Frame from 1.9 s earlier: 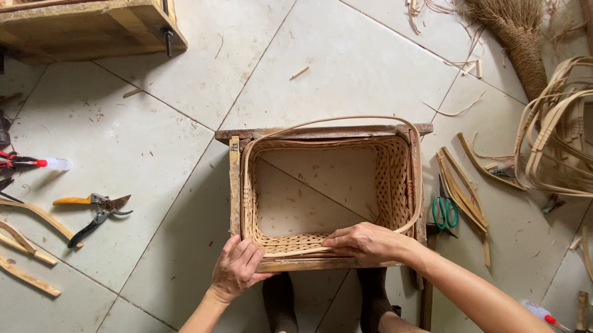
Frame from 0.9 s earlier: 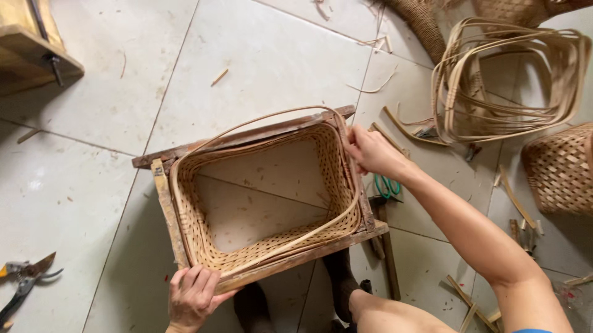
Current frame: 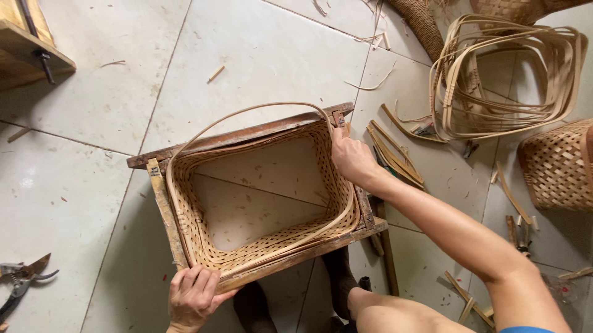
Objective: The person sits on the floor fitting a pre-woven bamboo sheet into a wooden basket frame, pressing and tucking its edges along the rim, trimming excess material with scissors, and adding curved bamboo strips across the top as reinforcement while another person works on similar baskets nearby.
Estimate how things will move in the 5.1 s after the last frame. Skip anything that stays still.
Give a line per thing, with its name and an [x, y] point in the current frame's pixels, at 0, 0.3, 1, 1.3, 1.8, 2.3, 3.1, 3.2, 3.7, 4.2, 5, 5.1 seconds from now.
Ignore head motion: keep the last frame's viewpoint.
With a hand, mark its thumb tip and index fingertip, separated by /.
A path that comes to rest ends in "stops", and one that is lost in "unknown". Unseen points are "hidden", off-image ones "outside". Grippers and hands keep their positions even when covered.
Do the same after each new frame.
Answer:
wooden frame with woven bamboo basket: [261, 196] [261, 191] [261, 176] [265, 153] [267, 155] [266, 147] [258, 172] [259, 171] [260, 191] stops
thin bamboo rim hoop: [261, 185] [261, 181] [263, 167] [267, 143] [268, 146] [267, 139] [260, 164] [263, 165] [262, 183] [264, 191] stops
left hand: [235, 289]/[215, 272] [234, 279]/[214, 263] [236, 257]/[219, 239] [240, 229]/[219, 211] [248, 235]/[227, 219] [252, 222]/[231, 210] [251, 239]/[228, 228] [254, 246]/[232, 234] [261, 272]/[238, 256] [189, 214]/[179, 213] [178, 193]/[159, 201] [178, 194]/[158, 201]
right hand: [342, 144]/[342, 141] [339, 193]/[340, 161] [350, 213]/[338, 199] [344, 194]/[331, 180] [338, 181]/[333, 165] [336, 178]/[343, 161] [349, 212]/[339, 189] [378, 220]/[363, 198] [241, 121]/[234, 112] [225, 136]/[223, 133] [234, 163]/[234, 157] [235, 164]/[235, 159]

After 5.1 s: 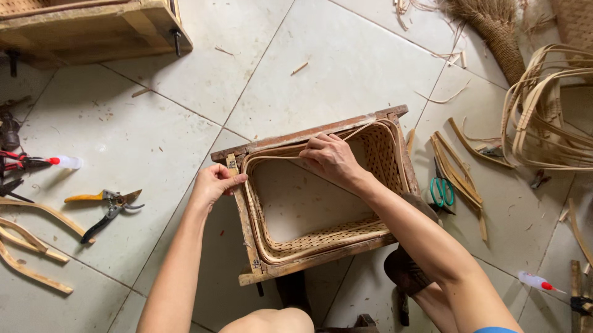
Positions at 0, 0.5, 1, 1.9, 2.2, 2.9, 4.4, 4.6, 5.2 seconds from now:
wooden frame with woven bamboo basket: [320, 192] [320, 193] [322, 197] [308, 193] [314, 191] [309, 188] [307, 193] [307, 194] [313, 186]
thin bamboo rim hoop: [322, 192] [323, 195] [323, 197] [313, 190] [317, 189] [312, 187] [308, 195] [308, 195] [317, 189]
left hand: [246, 176]/[228, 179] [243, 179]/[225, 184] [247, 180]/[224, 185] [324, 137]/[325, 138] [328, 137]/[330, 137] [328, 128]/[331, 133] [328, 164]/[324, 162] [327, 162]/[324, 162] [335, 154]/[329, 148]
right hand: [302, 159]/[303, 155] [304, 165]/[304, 160] [302, 164]/[303, 159] [352, 182]/[348, 166] [400, 178]/[409, 166] [405, 172]/[407, 160] [399, 162]/[402, 163] [399, 163]/[406, 162] [420, 187]/[430, 183]

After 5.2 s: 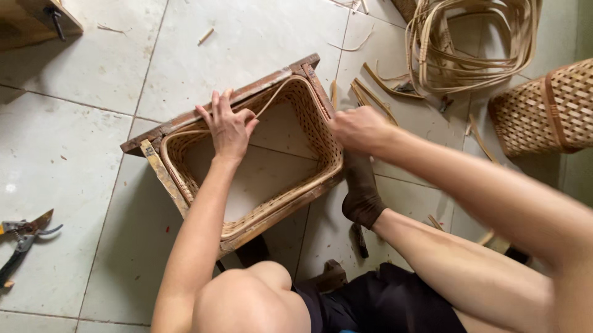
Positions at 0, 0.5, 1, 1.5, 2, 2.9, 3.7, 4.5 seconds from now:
wooden frame with woven bamboo basket: [246, 157] [243, 162] [249, 172] [249, 175] [250, 179] [247, 178] [246, 168] [248, 173]
thin bamboo rim hoop: [250, 159] [248, 164] [251, 174] [251, 177] [251, 179] [248, 179] [249, 167] [249, 171]
wooden-handled knife: hidden hidden hidden hidden hidden hidden [344, 182] [360, 145]
left hand: [259, 120]/[251, 116] [251, 132]/[231, 97] [263, 140]/[227, 117] [267, 144]/[230, 121] [266, 144]/[230, 122] [261, 141]/[230, 128] [216, 154]/[215, 142] [224, 154]/[216, 138]
right hand: [342, 132]/[350, 127] [348, 181]/[333, 168] [265, 252]/[268, 239] [267, 258]/[268, 242] [262, 251]/[263, 236] [258, 251]/[259, 233] [351, 202]/[350, 183] [351, 145]/[347, 142]

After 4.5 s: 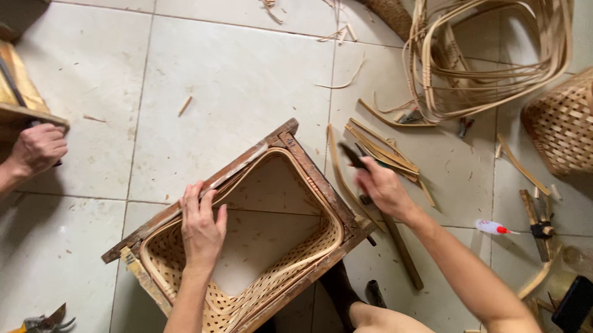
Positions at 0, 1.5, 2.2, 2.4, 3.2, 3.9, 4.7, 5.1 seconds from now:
wooden frame with woven bamboo basket: [241, 236] [241, 241] [239, 239] [238, 240] [236, 231] [236, 231] [253, 219] [253, 218]
thin bamboo rim hoop: [241, 236] [239, 239] [239, 236] [239, 237] [235, 233] [235, 233] [241, 223] [235, 224]
wooden-handled knife: [369, 176] [297, 114] [283, 117] [281, 118] [354, 149] [363, 169] [362, 178] [362, 178]
left hand: [224, 205]/[213, 191] [228, 197]/[221, 196] [229, 198]/[221, 199] [228, 197]/[221, 198] [204, 207]/[201, 197] [199, 282]/[167, 271] [317, 270]/[302, 251] [315, 267]/[304, 248]
right hand: [358, 177]/[354, 172] [276, 143]/[281, 133] [261, 155]/[281, 139] [258, 153]/[279, 139] [329, 117]/[331, 126] [350, 139]/[352, 134] [178, 273]/[196, 255] [182, 277]/[205, 266]

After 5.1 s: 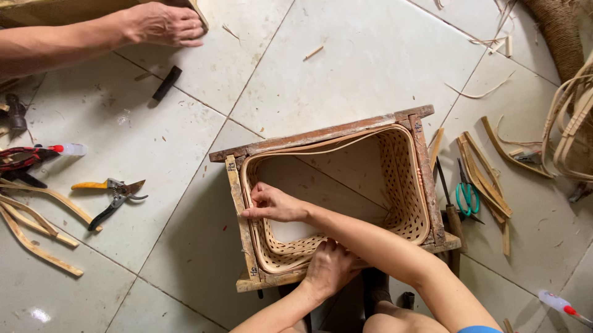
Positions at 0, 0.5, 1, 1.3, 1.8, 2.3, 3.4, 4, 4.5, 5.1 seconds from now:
wooden frame with woven bamboo basket: [334, 196] [336, 197] [332, 203] [322, 203] [261, 153] [272, 139] [322, 216] stops
thin bamboo rim hoop: [335, 196] [335, 196] [337, 200] [326, 201] [323, 213] stops
curved bamboo strip: [435, 150] [435, 150] [435, 150] [435, 150] [435, 150] [435, 150] [413, 146] [299, 188] [298, 176] [377, 152]
left hand: [359, 267]/[356, 245] [355, 263]/[353, 248] [355, 268]/[353, 250] [349, 270]/[348, 243] [254, 229]/[276, 191] [337, 212]/[326, 187] [433, 224]/[436, 193] [255, 135]/[268, 143] [256, 139]/[264, 145] [403, 199]/[406, 191]
right hand: [246, 217]/[264, 216] [251, 214]/[267, 214] [249, 219]/[262, 218] [301, 213]/[300, 207] [482, 217]/[484, 215] [433, 231]/[437, 216] [405, 94]/[391, 91] [270, 125]/[280, 131] [271, 124]/[285, 128] [334, 85]/[341, 87]

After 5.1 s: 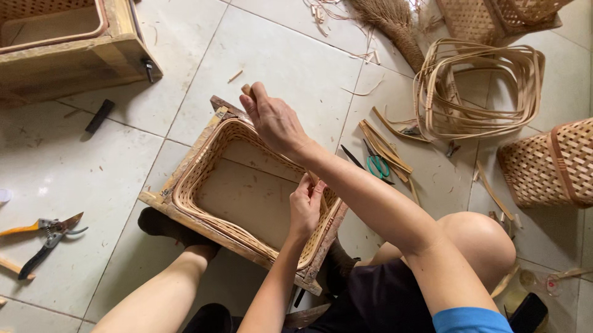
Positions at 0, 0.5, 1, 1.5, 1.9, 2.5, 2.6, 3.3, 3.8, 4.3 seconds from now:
wooden frame with woven bamboo basket: [255, 199] [255, 199] [255, 199] [255, 199] [255, 199] [236, 214] [240, 211] [256, 190] stops
curved bamboo strip: [280, 134] [281, 144] [262, 165] [260, 172] [280, 174] [287, 173] stops
curved bamboo strip: [385, 146] [385, 146] [385, 146] [385, 146] [385, 146] [379, 172] [398, 172] [259, 189] [255, 183] [252, 174]
left hand: [320, 179]/[323, 174] [324, 188]/[325, 188] [301, 193]/[300, 185] [300, 195]/[303, 194] [293, 193]/[294, 203] [283, 275]/[280, 265] [285, 277]/[281, 266] [310, 216]/[304, 200] [303, 211]/[306, 208] [302, 208]/[308, 212]
right hand: [244, 97]/[251, 100] [243, 120]/[254, 116] [238, 154]/[237, 149] [237, 165]/[233, 158] [342, 125]/[340, 118] [398, 201]/[401, 201] [418, 192]/[418, 193] [223, 160]/[231, 159] [225, 155]/[237, 157] [219, 165]/[233, 154]

